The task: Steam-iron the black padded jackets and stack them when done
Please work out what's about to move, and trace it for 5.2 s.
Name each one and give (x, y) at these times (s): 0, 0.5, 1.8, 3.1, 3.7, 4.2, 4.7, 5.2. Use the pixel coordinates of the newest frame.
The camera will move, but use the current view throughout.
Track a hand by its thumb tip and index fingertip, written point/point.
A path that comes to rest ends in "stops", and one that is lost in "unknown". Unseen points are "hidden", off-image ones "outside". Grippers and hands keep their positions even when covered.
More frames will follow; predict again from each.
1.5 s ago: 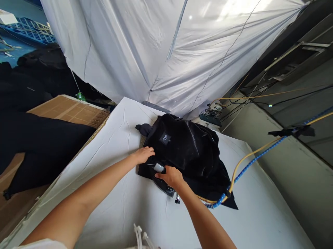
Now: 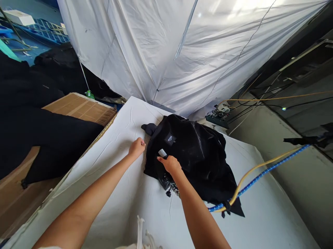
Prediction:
steam iron with hoses: (166, 173) (173, 176) (155, 176) (172, 176) (172, 184) (168, 175) stops
left hand: (145, 144)/(145, 144) (146, 164)/(143, 167) (147, 148)/(155, 144) (140, 148)/(141, 148) (145, 165)/(148, 159) (146, 151)/(151, 147) (146, 151)/(147, 145) (144, 152)/(148, 145)
right hand: (158, 157)/(166, 161) (164, 162)/(172, 165) (146, 171)/(155, 169) (164, 163)/(172, 165) (165, 175)/(172, 175) (161, 161)/(169, 163) stops

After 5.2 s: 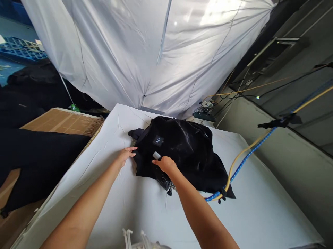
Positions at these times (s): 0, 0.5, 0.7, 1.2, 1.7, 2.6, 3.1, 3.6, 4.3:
black fleece-lined jacket: (178, 152) (177, 154) (182, 156) (186, 158) (192, 161) (196, 161) (192, 157) (192, 159) (209, 163)
steam iron with hoses: (163, 174) (185, 193) (190, 195) (235, 206) (250, 209) (266, 195) stops
left hand: (135, 155)/(138, 148) (139, 156)/(138, 148) (148, 158)/(148, 152) (177, 175)/(180, 176) (188, 184)/(191, 178) (181, 176)/(185, 170) (148, 153)/(143, 143) (166, 157)/(161, 149) (196, 159)/(196, 144)
right hand: (153, 161)/(162, 162) (169, 177)/(177, 176) (172, 178)/(179, 177) (211, 188)/(215, 186) (221, 190)/(222, 187) (201, 175)/(199, 167) (187, 167)/(182, 155) (209, 159)/(203, 157) (228, 170)/(217, 160)

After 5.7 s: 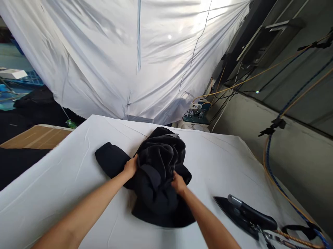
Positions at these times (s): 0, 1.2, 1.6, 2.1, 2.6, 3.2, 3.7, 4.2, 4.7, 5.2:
black fleece-lined jacket: (157, 174) (138, 157) (149, 142) (147, 156) (148, 164) (144, 167) (149, 165) stops
steam iron with hoses: (246, 216) (246, 216) (246, 216) (246, 216) (246, 216) (246, 216) (246, 216) (246, 216) (246, 216) (248, 226)
left hand: (138, 160)/(138, 154) (106, 191)/(112, 173) (120, 173)/(127, 158) (121, 187)/(131, 180) (123, 219)/(136, 206) (175, 214)/(182, 201) (173, 218)/(179, 206) (172, 217)/(178, 211) (170, 213)/(171, 196) unknown

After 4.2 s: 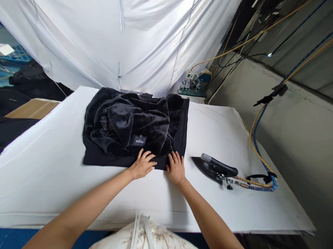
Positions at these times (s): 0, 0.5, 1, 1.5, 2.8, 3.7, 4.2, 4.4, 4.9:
black fleece-lined jacket: (135, 129) (135, 128) (134, 128) (133, 128) (135, 128) (138, 130) (131, 127) (130, 126) (126, 126)
steam iron with hoses: (215, 169) (215, 169) (213, 172) (180, 172) (146, 167) (133, 165) (127, 162) (124, 162) (119, 164)
left hand: (152, 167)/(158, 163) (152, 164)/(154, 154) unknown
right hand: (168, 164)/(168, 154) (166, 167)/(166, 156) (206, 163)/(211, 163) (177, 171)/(183, 166) (141, 164)/(150, 158) (131, 159)/(141, 154) (132, 158)/(141, 154) (130, 158)/(140, 155) (124, 161)/(136, 157)

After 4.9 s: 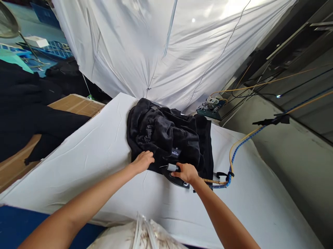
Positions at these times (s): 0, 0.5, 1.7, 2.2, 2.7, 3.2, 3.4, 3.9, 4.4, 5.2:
black fleece-lined jacket: (169, 140) (169, 140) (167, 138) (165, 137) (165, 137) (163, 133) (162, 133) (163, 136) (162, 135) (167, 137)
steam iron with hoses: (177, 176) (174, 174) (160, 166) (157, 168) (152, 167) (143, 160) (138, 158) (140, 168) (157, 170) (181, 180)
left hand: (149, 160)/(155, 158) (146, 168)/(152, 150) (135, 158)/(136, 152) (133, 159)/(136, 146) (131, 160)/(134, 146) (119, 138)/(125, 133) (119, 135)/(127, 130) (121, 138)/(129, 134) (124, 140)/(133, 137) (143, 153)/(150, 152)
right hand: (171, 173)/(177, 170) (168, 171)/(173, 168) (153, 161)/(160, 161) (150, 164)/(158, 163) (145, 161)/(153, 162) (134, 154)/(144, 155) (130, 153)/(140, 153) (130, 167)/(141, 164) (149, 167)/(157, 164) (174, 172)/(179, 172)

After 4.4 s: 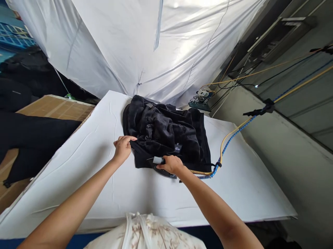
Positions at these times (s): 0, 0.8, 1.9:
steam iron with hoses: (164, 168) (187, 173) (216, 178)
left hand: (128, 144)/(136, 140) (148, 153)/(155, 151) (172, 171)/(175, 173)
right hand: (156, 167)/(163, 162) (180, 167)/(184, 165) (209, 172)/(212, 171)

